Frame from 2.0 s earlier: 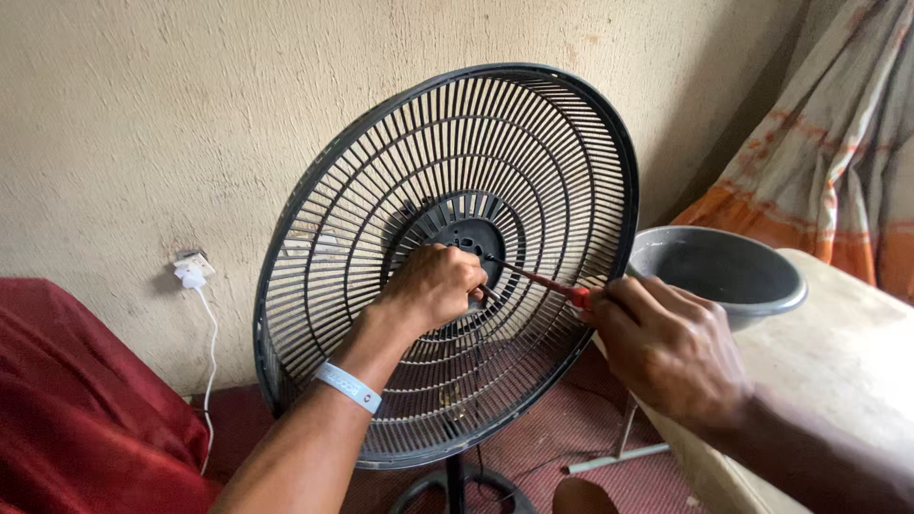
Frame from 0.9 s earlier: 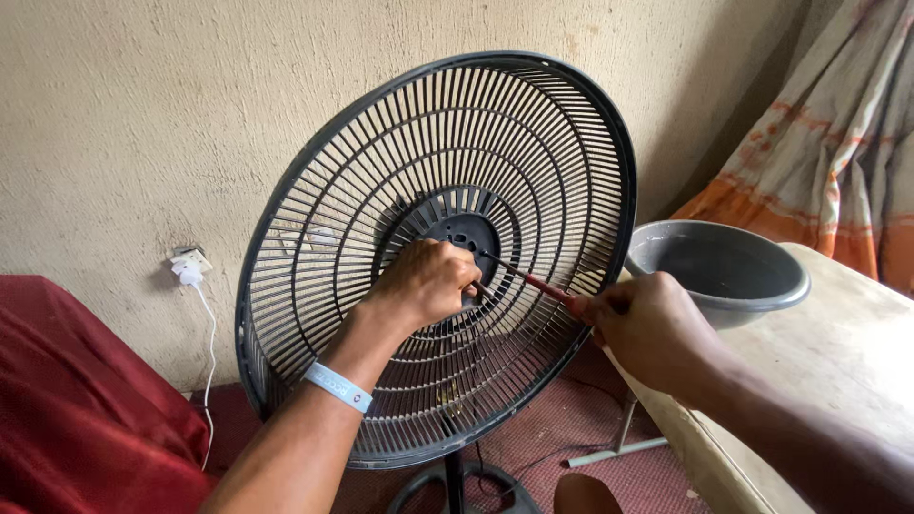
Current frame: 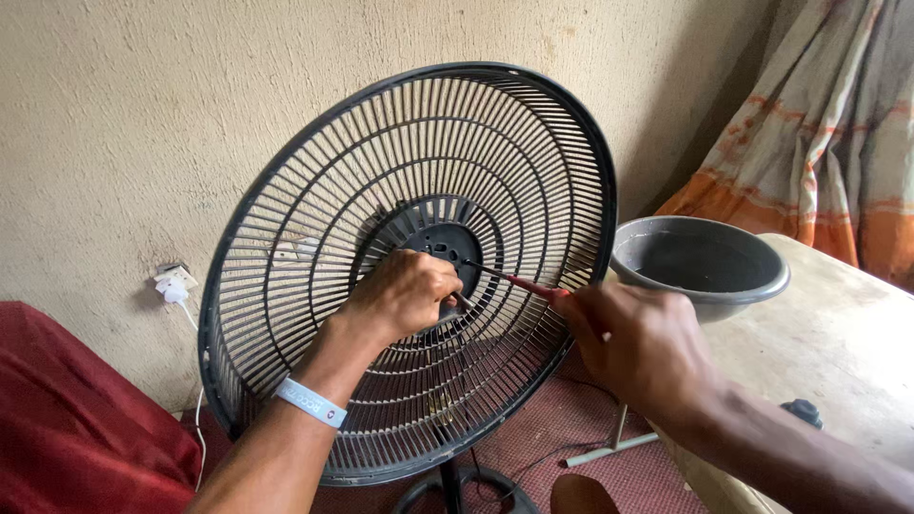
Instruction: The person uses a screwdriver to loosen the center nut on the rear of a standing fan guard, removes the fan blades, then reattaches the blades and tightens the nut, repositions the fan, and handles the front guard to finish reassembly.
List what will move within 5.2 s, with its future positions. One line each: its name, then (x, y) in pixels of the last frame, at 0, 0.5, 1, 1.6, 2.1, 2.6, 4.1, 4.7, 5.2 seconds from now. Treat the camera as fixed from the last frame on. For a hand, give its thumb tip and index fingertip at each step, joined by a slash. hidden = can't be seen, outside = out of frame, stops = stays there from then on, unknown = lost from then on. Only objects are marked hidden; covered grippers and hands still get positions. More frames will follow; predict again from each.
red-handled screwdriver: (547, 293) (558, 286) (554, 295) (556, 298) (550, 295) (553, 298) (562, 295) (565, 297) (547, 296)
black standing fan with rear guard: (433, 264) (437, 263) (428, 265) (430, 268) (436, 261) (439, 256) (446, 254) (450, 252) (443, 247)
left hand: (451, 287)/(456, 297) (451, 291)/(457, 297) (447, 283)/(454, 299) (447, 286)/(450, 299) (451, 283)/(454, 292) (446, 274)/(470, 282) (462, 287)/(467, 289) (461, 275)/(471, 287) (466, 275)/(468, 282)
right hand: (564, 309)/(573, 299) (593, 328)/(577, 292) (571, 307)/(567, 299) (570, 308)/(576, 304) (567, 314)/(565, 304) (563, 314)/(562, 297) (576, 314)/(568, 288) (593, 310)/(590, 321) (564, 319)/(564, 312)

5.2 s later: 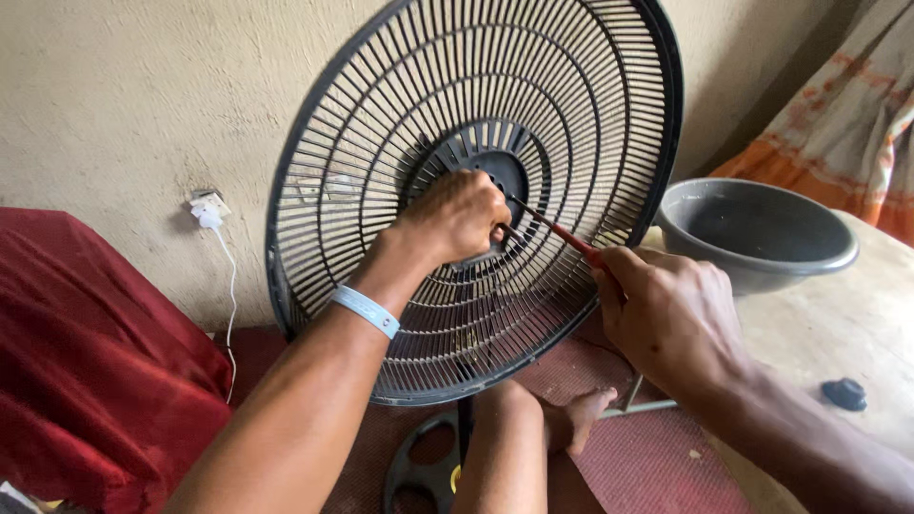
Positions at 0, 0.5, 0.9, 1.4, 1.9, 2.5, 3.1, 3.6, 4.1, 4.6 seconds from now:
red-handled screwdriver: (584, 248) (590, 247) (589, 254) (602, 249) (600, 251) (594, 254) (587, 259) (598, 256) (607, 265) (614, 262)
black standing fan with rear guard: (476, 191) (478, 198) (479, 202) (481, 203) (475, 204) (459, 218) (448, 216) (469, 220) (472, 222) (479, 224)
left hand: (497, 223)/(499, 230) (492, 225)/(502, 231) (494, 224)/(501, 236) (495, 238)/(496, 242) (464, 234)/(473, 250) (521, 196)/(518, 204) (495, 201)/(507, 209) (543, 252)/(521, 267) (547, 257)/(520, 276) (554, 263)/(524, 278)
right hand: (600, 272)/(600, 266) (614, 265)/(614, 251) (608, 262)/(611, 282) (626, 272)/(615, 245) (614, 271)/(631, 251) (605, 260)/(609, 263) (611, 260)/(611, 295) (611, 284)/(615, 258) (630, 284)/(637, 271) (637, 277)/(641, 268)

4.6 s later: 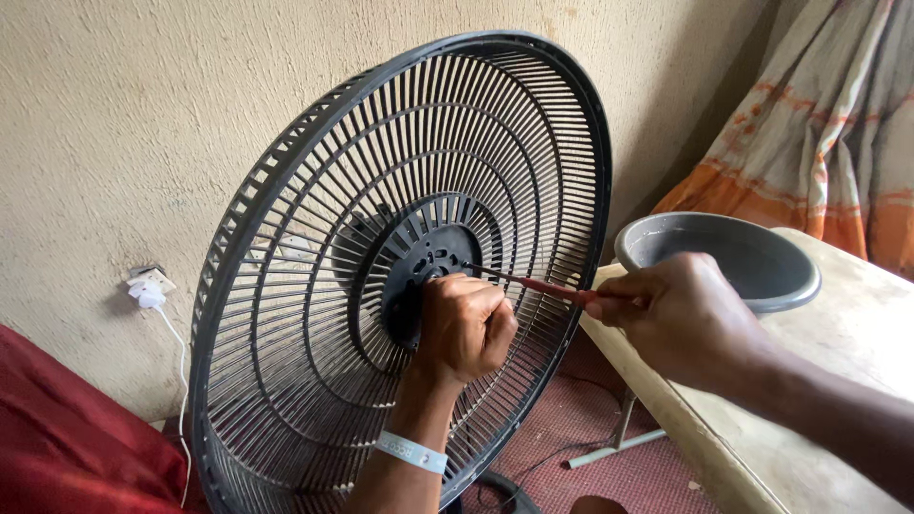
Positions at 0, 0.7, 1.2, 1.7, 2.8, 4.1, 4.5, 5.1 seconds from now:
red-handled screwdriver: (568, 294) (601, 299) (734, 324) (744, 400) (728, 318) (461, 241) (438, 236) (421, 261)
black standing fan with rear guard: (431, 276) (430, 279) (436, 307) (436, 307) (436, 307) (398, 280) (392, 280) (403, 286)
left hand: (511, 303)/(485, 321) (498, 306)/(484, 318) (692, 361)/(687, 365) (688, 396)/(707, 395) (693, 345)/(691, 340) (354, 289)/(354, 269) (362, 269)/(344, 243) (366, 269)/(352, 247)
right hand: (591, 306)/(594, 297) (652, 335)/(610, 306) (740, 355)/(750, 335) (760, 432)/(759, 444) (703, 358)/(704, 347) (438, 281)/(436, 267) (422, 266)/(418, 253) (434, 268)/(425, 261)

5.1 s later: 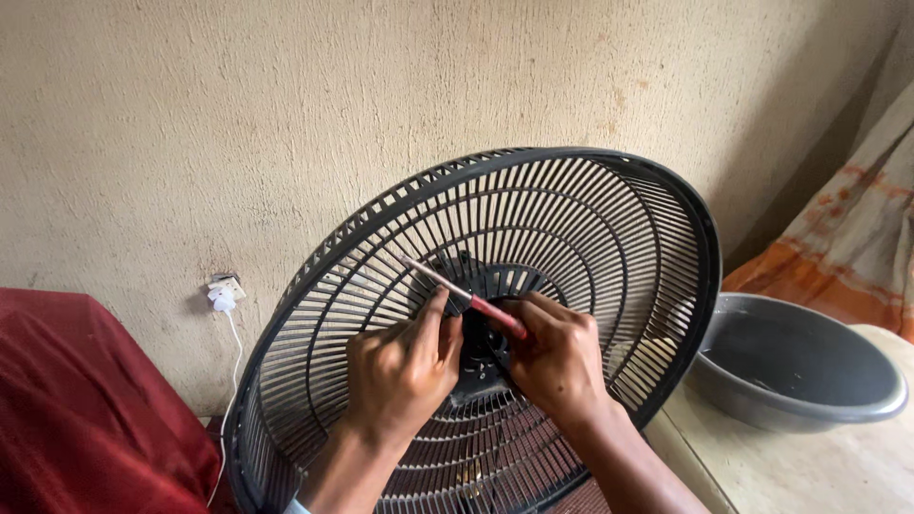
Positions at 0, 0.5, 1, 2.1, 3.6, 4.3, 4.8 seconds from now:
red-handled screwdriver: (500, 316) (497, 327) (512, 315) (525, 285) (584, 384) (590, 383) (603, 376)
black standing fan with rear guard: (483, 337) (487, 337) (484, 338) (483, 334) (496, 324) (499, 323) (508, 321)
left hand: (452, 316)/(443, 294) (454, 318)/(447, 291) (453, 319)/(446, 288) (479, 339)/(484, 301) (482, 339)/(499, 300) (489, 344)/(498, 303) (566, 375)/(564, 365)
right hand: (511, 323)/(504, 316) (518, 335)/(497, 309) (521, 305)/(523, 314) (504, 305)/(546, 315) (613, 450)/(605, 392) (615, 439)/(600, 379) (625, 429)/(618, 378)

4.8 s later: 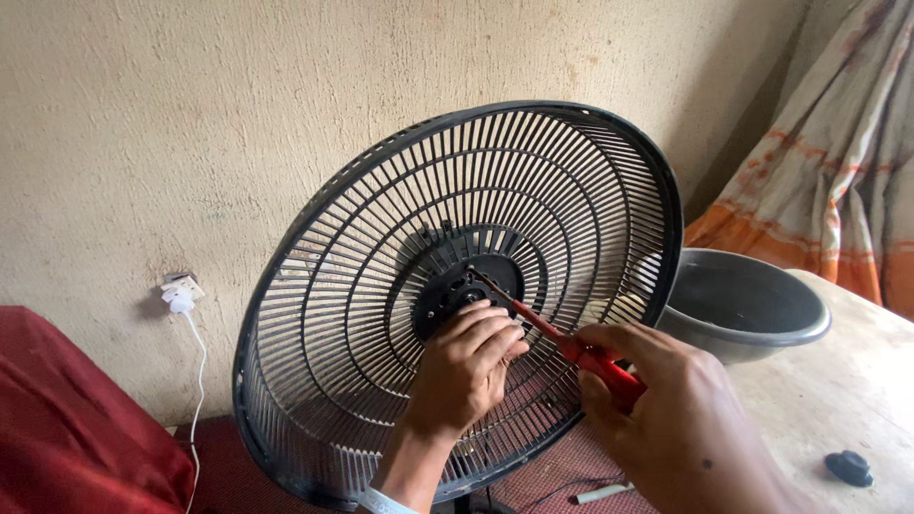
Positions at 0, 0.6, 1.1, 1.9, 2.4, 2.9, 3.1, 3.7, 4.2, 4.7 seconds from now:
red-handled screwdriver: (558, 337) (584, 319) (594, 310) (584, 302) (578, 294) (581, 297) (586, 295) stops
black standing fan with rear guard: (466, 296) (481, 291) (490, 286) stops
small metal screw: (471, 268) (486, 263) (499, 258) (489, 256) (485, 257) (488, 258) stops
left hand: (525, 341)/(522, 333) (546, 337)/(541, 332) (552, 327)/(549, 325) (541, 321)/(541, 322) stops
right hand: (582, 383)/(572, 338) (604, 346)/(616, 334) (611, 337)/(614, 310) (616, 327)/(627, 334) (605, 324)/(619, 316) (604, 308)/(621, 310) (594, 328)/(620, 281) (637, 324)/(622, 307) (623, 320)/(606, 303) (624, 314)/(604, 301)

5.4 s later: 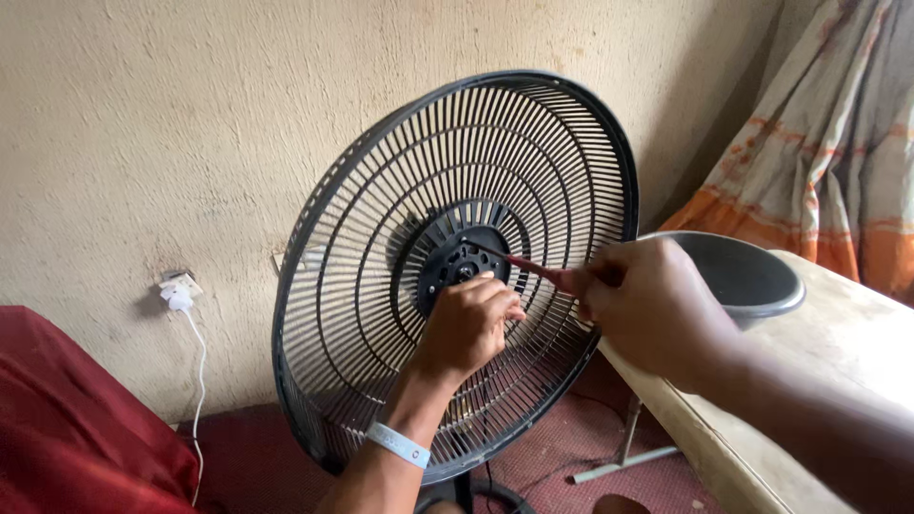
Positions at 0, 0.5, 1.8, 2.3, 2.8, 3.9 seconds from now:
right hand: (573, 284)/(577, 295) (577, 287)/(579, 307) (553, 278)/(582, 277) (567, 290)/(578, 279) (567, 283)/(567, 273) (583, 281)/(588, 290)

